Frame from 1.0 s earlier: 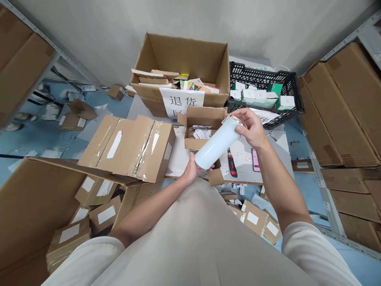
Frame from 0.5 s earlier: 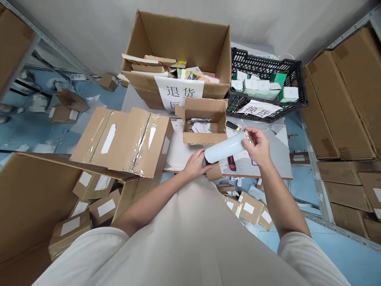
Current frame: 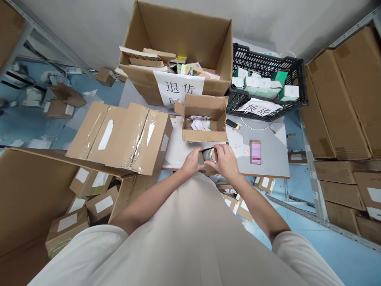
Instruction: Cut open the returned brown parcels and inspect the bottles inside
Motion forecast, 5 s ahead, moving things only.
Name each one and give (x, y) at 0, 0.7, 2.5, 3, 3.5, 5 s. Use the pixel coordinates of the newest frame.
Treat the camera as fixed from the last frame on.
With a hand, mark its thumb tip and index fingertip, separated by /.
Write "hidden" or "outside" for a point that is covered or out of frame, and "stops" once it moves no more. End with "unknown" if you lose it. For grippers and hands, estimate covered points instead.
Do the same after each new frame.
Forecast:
green and white product box: (207, 162) (210, 161) (268, 124) (275, 99) (281, 82) (275, 94)
opened brown carton with paper filling: (204, 120) (204, 120) (204, 120) (204, 120) (204, 120) (240, 174)
left hand: (209, 164)/(204, 151) (206, 170)/(202, 154) (190, 143)/(193, 130) (186, 143)/(191, 131) (189, 142)/(190, 128) (213, 180)/(207, 160)
right hand: (206, 160)/(213, 148) (219, 167)/(217, 153) (280, 130)/(296, 117) unknown

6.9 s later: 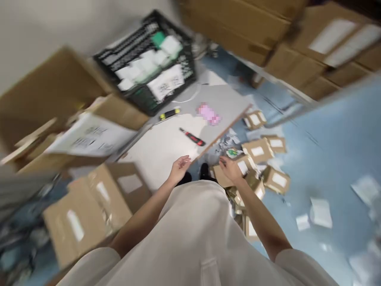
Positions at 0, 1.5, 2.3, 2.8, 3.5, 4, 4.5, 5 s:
taped brown parcel: (110, 195) (141, 158) (143, 156) (139, 161) (141, 157) (135, 157) (131, 154) (139, 153)
left hand: (192, 162)/(190, 158) (124, 178)/(122, 171) (133, 186)/(129, 179) (116, 182)/(124, 182) (132, 188)/(131, 181) (119, 187)/(125, 184) (107, 171)/(115, 180) (131, 184)/(132, 178)
right hand: (221, 162)/(218, 157) (164, 155)/(173, 147) (173, 157)/(174, 143) (160, 142)/(167, 144) (170, 154)/(169, 145) (164, 149)/(166, 147) (147, 134)/(160, 139) (169, 151)/(166, 144)

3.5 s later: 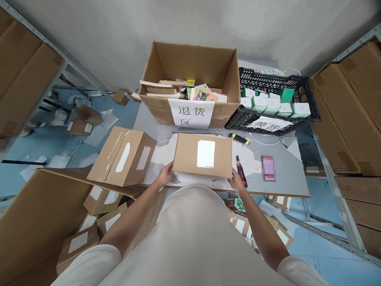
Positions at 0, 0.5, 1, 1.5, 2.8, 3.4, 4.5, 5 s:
taped brown parcel: (203, 156) (205, 155) (205, 150) (205, 151) (204, 157) (205, 157) (206, 146) (206, 146)
red and black utility knife: (241, 172) (241, 172) (241, 172) (241, 172) (241, 172) hidden (244, 143) (194, 143)
left hand: (178, 172)/(177, 164) (177, 165)/(177, 165) (180, 146)/(176, 155) (179, 168)/(179, 161) (178, 175)/(178, 168) (178, 160)/(176, 165) (187, 157)/(189, 151) (187, 157)/(190, 150)
right hand: (224, 175)/(226, 166) (230, 171)/(227, 167) (229, 149)/(227, 157) (226, 172)/(225, 164) (224, 178)/(225, 168) (230, 163)/(230, 167) (240, 151)/(243, 139) (205, 146)/(190, 142)

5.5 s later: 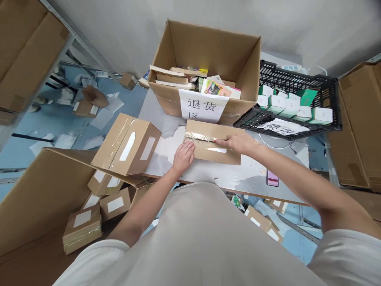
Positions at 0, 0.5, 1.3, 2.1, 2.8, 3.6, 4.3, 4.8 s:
taped brown parcel: (213, 142) (213, 142) (213, 142) (215, 147) (213, 153) (214, 152) (210, 146) (209, 147)
red and black utility knife: (221, 142) (280, 160) (261, 169) (259, 179) (253, 182) (245, 185) (252, 166) (252, 164)
left hand: (192, 154)/(197, 146) (200, 156)/(198, 144) (203, 164)/(198, 134) (202, 149)/(196, 129) (192, 171)/(187, 172) (200, 125)/(200, 119) (196, 158)/(199, 142) (207, 166)/(203, 142)
right hand: (233, 144)/(216, 142) (271, 164)/(269, 151) (255, 173)/(252, 161) (254, 178)/(250, 174) unknown

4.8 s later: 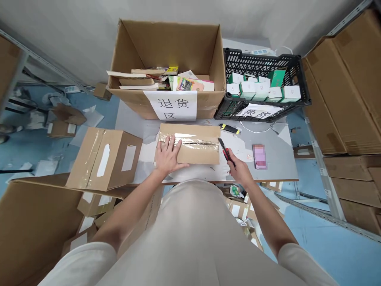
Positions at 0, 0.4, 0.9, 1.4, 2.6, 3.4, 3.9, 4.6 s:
red and black utility knife: (227, 153) (221, 148) (223, 159) (228, 159) (227, 162) (225, 140) (181, 144) (187, 144)
right hand: (229, 162)/(229, 149) (225, 163)/(223, 147) (228, 175)/(225, 159) (227, 163)/(227, 158) (220, 168)/(224, 161) (219, 144)/(223, 146) (192, 146)/(175, 143) (196, 145)/(182, 145)

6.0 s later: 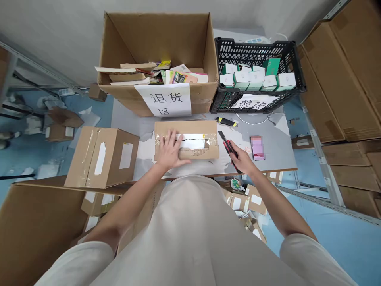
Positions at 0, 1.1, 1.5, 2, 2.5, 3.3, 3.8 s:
red and black utility knife: (230, 149) (229, 163) (237, 157) (222, 141) (217, 136) (223, 138) (224, 156)
left hand: (189, 160)/(182, 136) (194, 158)/(187, 133) (190, 149)/(183, 130) (153, 133)/(155, 133) (172, 161)/(168, 158) (158, 146)/(151, 146) (186, 163)/(178, 140)
right hand: (230, 154)/(229, 141) (231, 172)/(228, 157) (234, 161)/(235, 157) (219, 139)/(221, 138) (213, 139)/(216, 138) (219, 136)/(220, 135) (224, 160)/(224, 146)

